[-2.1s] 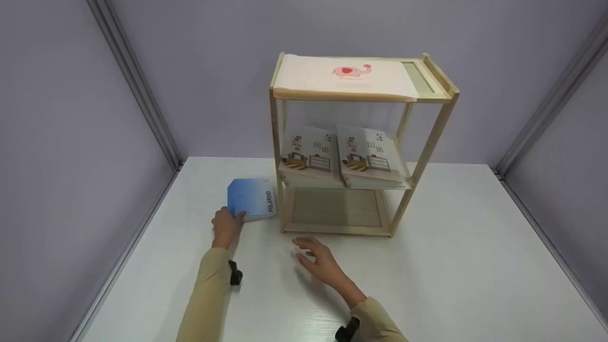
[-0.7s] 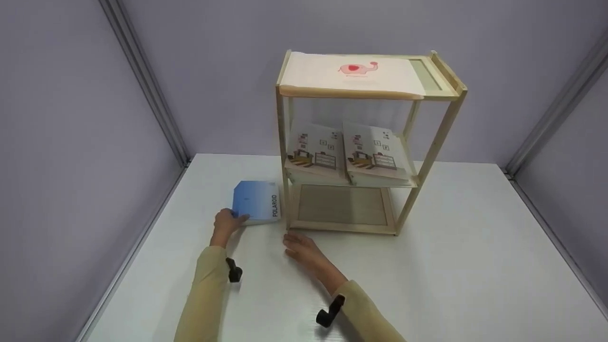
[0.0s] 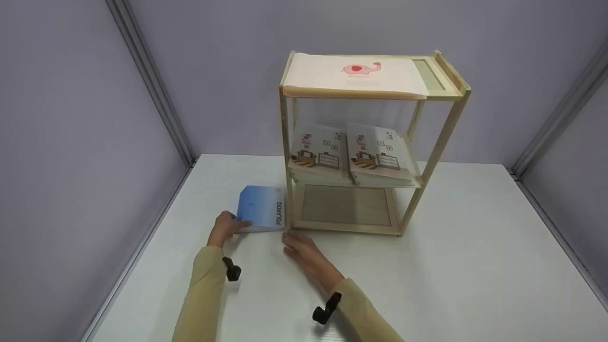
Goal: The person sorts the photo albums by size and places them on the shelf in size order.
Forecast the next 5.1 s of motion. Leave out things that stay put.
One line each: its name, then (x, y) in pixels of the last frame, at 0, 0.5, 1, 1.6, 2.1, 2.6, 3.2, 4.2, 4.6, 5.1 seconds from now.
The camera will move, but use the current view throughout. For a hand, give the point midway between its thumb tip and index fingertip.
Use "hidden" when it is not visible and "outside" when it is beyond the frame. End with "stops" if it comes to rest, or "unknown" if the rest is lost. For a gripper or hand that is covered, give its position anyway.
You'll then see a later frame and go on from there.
blue and white Polaroid photo album: (261, 208) (262, 211) (262, 213) (263, 214) (263, 214) (264, 214) (263, 214) (265, 223) (263, 225) (263, 228)
left hand: (244, 220) (244, 224) (245, 226) (248, 228) (247, 228) (247, 226) (246, 226) (246, 236) (245, 236) (244, 242)

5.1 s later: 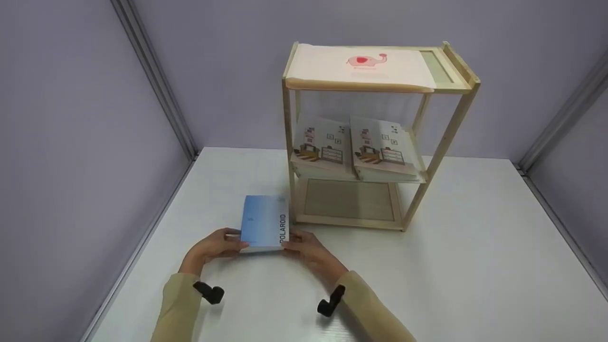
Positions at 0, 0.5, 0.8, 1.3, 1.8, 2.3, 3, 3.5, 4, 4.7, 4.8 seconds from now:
blue and white Polaroid photo album: (265, 222) (267, 229) (266, 233) (267, 239) (270, 243) (276, 243) (289, 242) (296, 240) (305, 239) (315, 242) (317, 242)
left hand: (246, 236) (247, 244) (246, 247) (245, 254) (249, 257) (254, 257) (267, 257) (274, 255) (282, 253) (291, 255) (292, 255)
right hand: (284, 233) (284, 243) (284, 247) (284, 255) (288, 260) (294, 260) (306, 260) (314, 257) (322, 257) (331, 257) (333, 258)

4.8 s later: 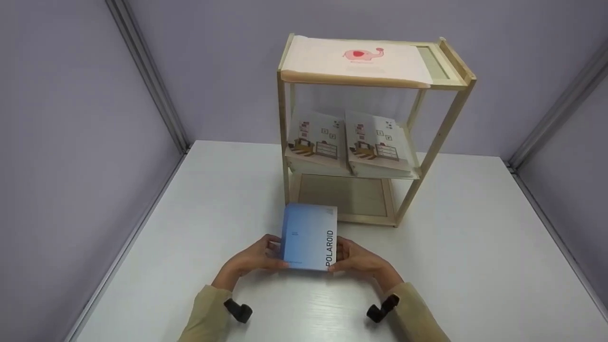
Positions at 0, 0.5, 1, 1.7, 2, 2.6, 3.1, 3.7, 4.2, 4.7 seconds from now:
blue and white Polaroid photo album: (310, 237) (317, 236) (317, 233) (316, 230) (315, 230) (316, 227) (317, 224) (316, 222) (316, 219) (315, 215)
left hand: (285, 250) (290, 248) (293, 244) (292, 240) (292, 240) (294, 237) (305, 235) (306, 239) (304, 234) (303, 231)
right hand: (326, 253) (332, 253) (335, 249) (334, 244) (334, 244) (339, 234) (333, 237) (334, 236) stops

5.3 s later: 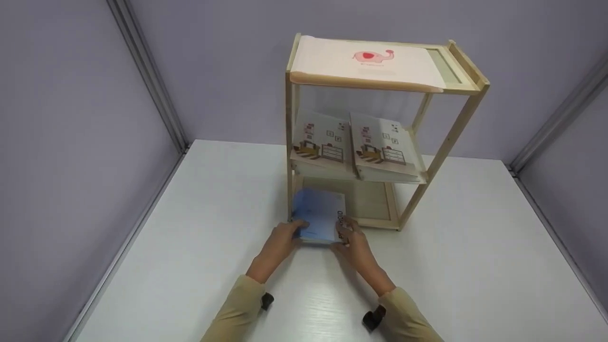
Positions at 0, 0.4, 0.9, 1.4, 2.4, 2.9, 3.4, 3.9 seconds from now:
left hand: (307, 230) (307, 230) (307, 228) (308, 226) (307, 221) (308, 219) stops

